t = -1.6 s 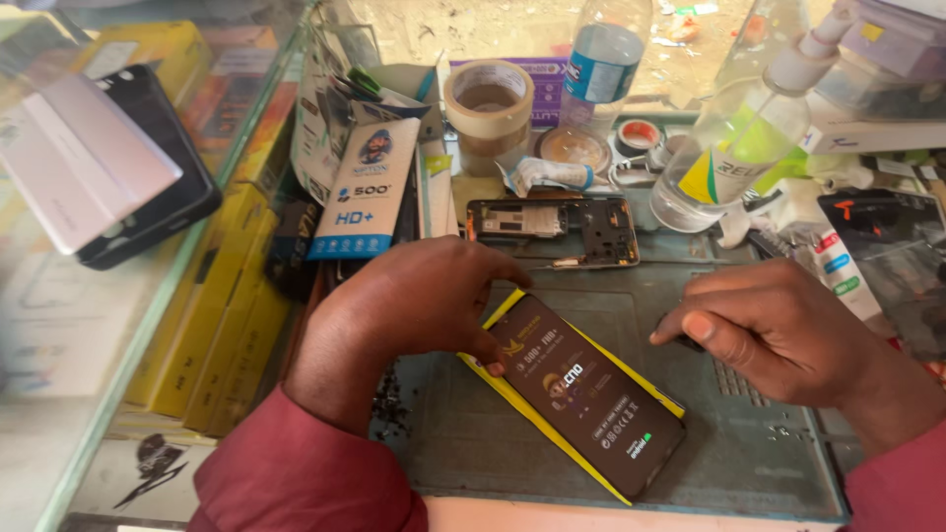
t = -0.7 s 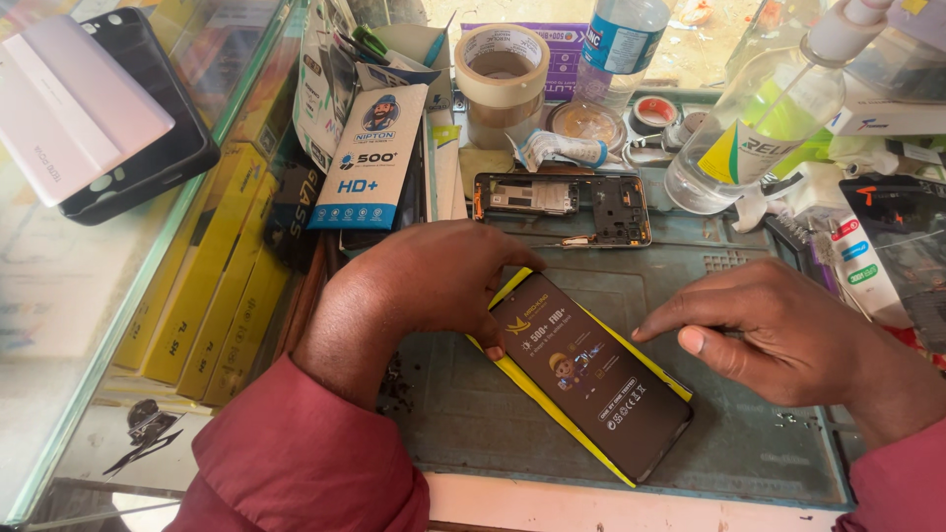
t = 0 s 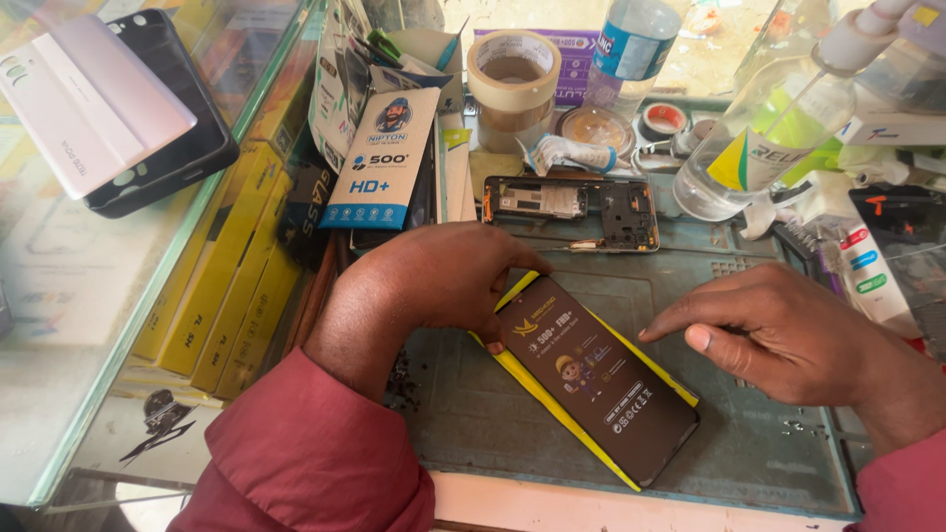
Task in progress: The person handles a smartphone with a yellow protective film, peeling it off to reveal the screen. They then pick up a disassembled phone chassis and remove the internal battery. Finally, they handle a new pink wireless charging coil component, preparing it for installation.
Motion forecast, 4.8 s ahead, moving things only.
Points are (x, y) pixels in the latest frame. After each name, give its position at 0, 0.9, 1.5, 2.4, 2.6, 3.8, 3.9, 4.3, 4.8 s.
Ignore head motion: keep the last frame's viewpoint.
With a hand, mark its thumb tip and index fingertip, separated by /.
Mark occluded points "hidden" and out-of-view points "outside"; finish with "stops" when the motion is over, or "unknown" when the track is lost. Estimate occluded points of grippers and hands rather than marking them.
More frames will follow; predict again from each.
left hand: (488, 350)/(543, 272) (493, 363)/(542, 270) (522, 378)/(582, 275) (502, 376)/(563, 285) (503, 377)/(567, 281) (507, 375)/(566, 282) (505, 374)/(566, 282) (506, 377)/(564, 283) (505, 372)/(567, 271)
right hand: (691, 339)/(660, 334) (681, 348)/(650, 343) (663, 345)/(661, 338) (678, 366)/(657, 365) (686, 371)/(663, 368) (668, 414)/(612, 399) (702, 446)/(663, 450) (684, 287)/(638, 256) (673, 307)/(632, 280)

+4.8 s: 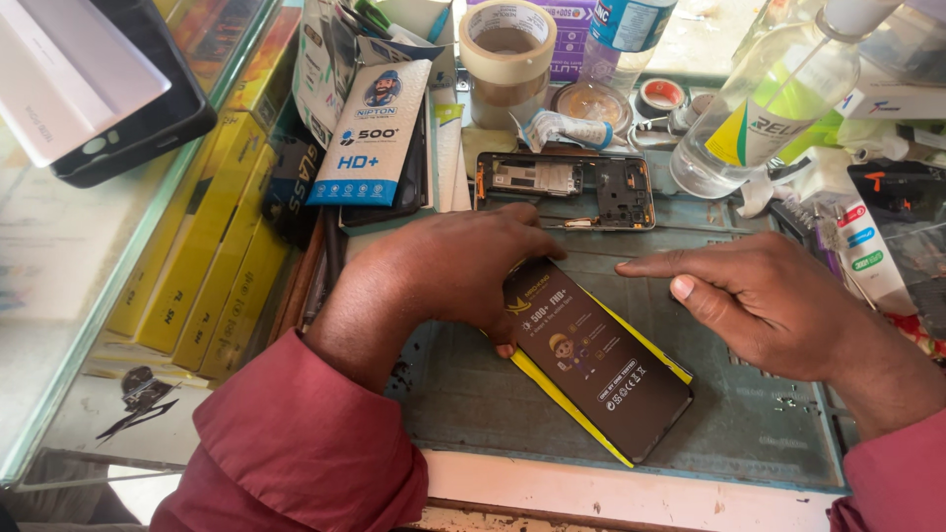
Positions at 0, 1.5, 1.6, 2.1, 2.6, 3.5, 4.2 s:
left hand: (497, 352)/(561, 250) (512, 363)/(550, 248) (510, 363)/(548, 248) (506, 364)/(550, 248) (500, 368)/(551, 249) (498, 365)/(555, 261) (486, 333)/(534, 251)
right hand: (669, 287)/(628, 261) (674, 285)/(643, 274) (672, 285)/(641, 272) (673, 284)/(641, 278) (669, 291)/(642, 279) (666, 362)/(632, 355) (570, 311)/(540, 257)

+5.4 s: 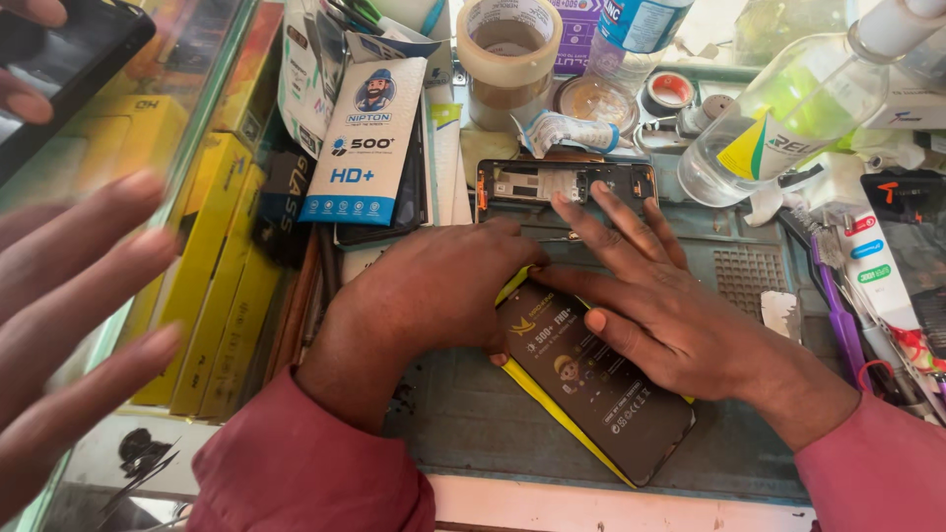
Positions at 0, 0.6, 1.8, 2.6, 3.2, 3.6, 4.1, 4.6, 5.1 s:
right hand: (588, 318)/(545, 274) (597, 320)/(551, 281) (688, 391)/(664, 372) (672, 396)/(642, 375) (661, 411)/(624, 392) (672, 384)/(645, 368) (682, 412)/(662, 403) (692, 389)/(667, 382) (653, 365)/(613, 327)

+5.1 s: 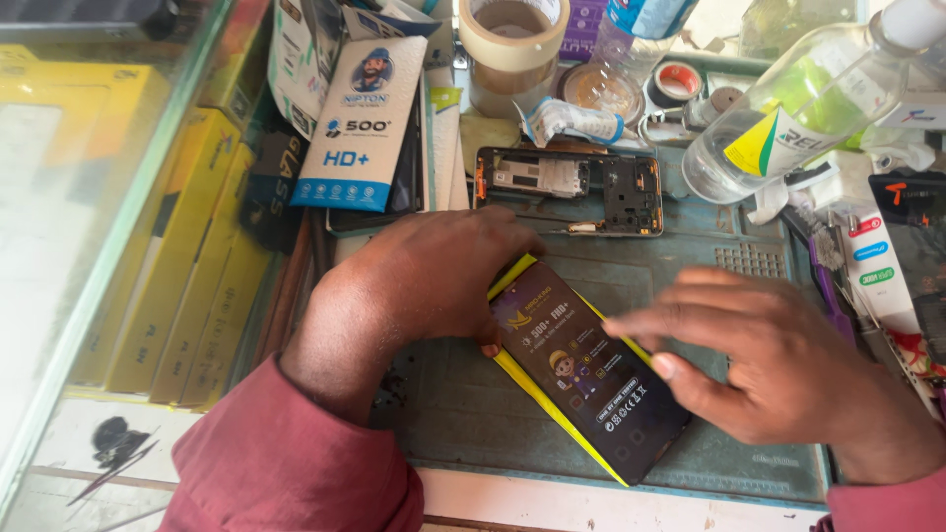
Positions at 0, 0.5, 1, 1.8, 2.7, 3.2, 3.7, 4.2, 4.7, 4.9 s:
left hand: (492, 349)/(539, 256) (490, 350)/(528, 258) (482, 347)/(536, 252) (480, 331)/(526, 254) (483, 344)/(534, 256) (486, 354)/(537, 254) (510, 308)/(535, 246) (484, 295)/(504, 259) (494, 272)/(497, 263) (498, 272)/(493, 265)
right hand: (653, 364)/(613, 323) (592, 360)/(554, 282) (601, 344)/(566, 276) (602, 340)/(563, 283) (676, 399)/(634, 383) (667, 387)/(630, 373) (664, 372)/(623, 355) (668, 384)/(628, 369) (620, 376)/(606, 357) (604, 404)/(593, 386)

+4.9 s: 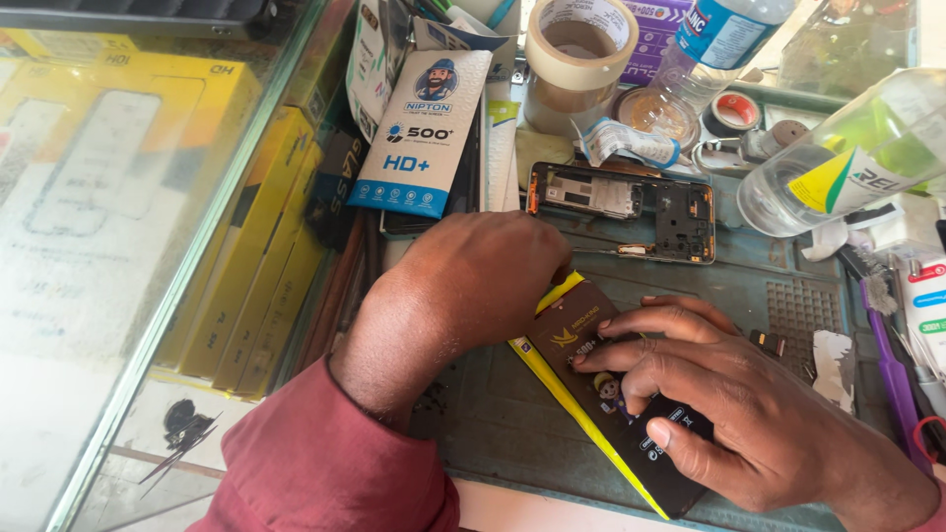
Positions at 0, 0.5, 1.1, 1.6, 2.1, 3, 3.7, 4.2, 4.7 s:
left hand: (549, 287)/(543, 280) (559, 295)/(541, 280) (634, 487)/(738, 323) (669, 485)/(738, 344) (663, 480)/(735, 331) (656, 483)/(739, 310) (686, 479)/(733, 321) (698, 467)/(726, 326) (691, 471)/(729, 316)
right hand: (654, 429)/(644, 410) (665, 403)/(649, 379) (658, 432)/(632, 358) (682, 416)/(640, 368) (695, 428)/(635, 375) (717, 414)/(655, 380) (745, 428)/(706, 396) (745, 438)/(710, 409) (712, 445)/(670, 414)

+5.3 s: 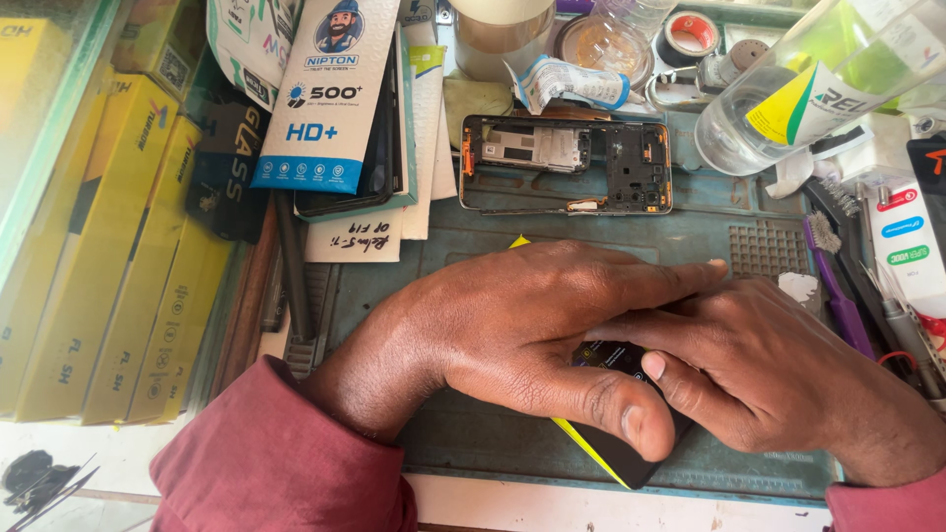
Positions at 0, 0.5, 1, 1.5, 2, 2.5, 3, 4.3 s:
left hand: (634, 464)/(691, 271) (627, 453)/(692, 269) (628, 451)/(693, 271) (624, 453)/(687, 268) (631, 447)/(697, 265) (627, 418)/(697, 251) (608, 397)/(699, 216) (623, 355)/(700, 185)
right hand: (648, 367)/(594, 332) (654, 367)/(597, 323) (656, 369)/(599, 331) (662, 400)/(616, 384) (648, 381)/(608, 339) (636, 373)/(609, 338) (626, 361)/(605, 327) (638, 330)/(623, 308)

